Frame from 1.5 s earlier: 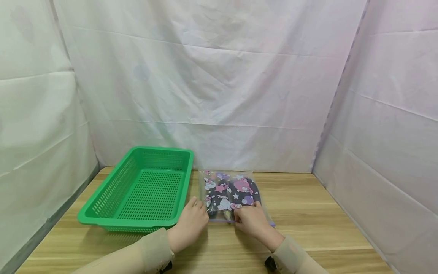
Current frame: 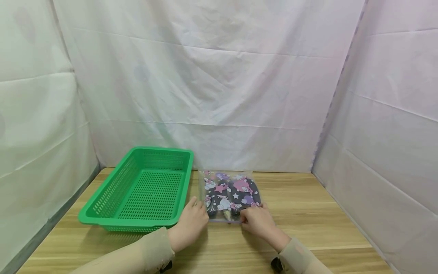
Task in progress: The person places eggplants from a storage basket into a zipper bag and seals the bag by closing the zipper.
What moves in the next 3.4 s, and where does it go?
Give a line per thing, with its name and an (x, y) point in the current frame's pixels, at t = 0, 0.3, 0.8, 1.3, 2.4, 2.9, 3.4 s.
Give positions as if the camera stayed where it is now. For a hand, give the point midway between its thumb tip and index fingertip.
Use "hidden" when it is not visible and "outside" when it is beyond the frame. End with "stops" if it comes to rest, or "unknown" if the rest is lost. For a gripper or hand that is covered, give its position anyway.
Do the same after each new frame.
right hand: (244, 226) (246, 226) (251, 227) (260, 227) (269, 228) (269, 229) unknown

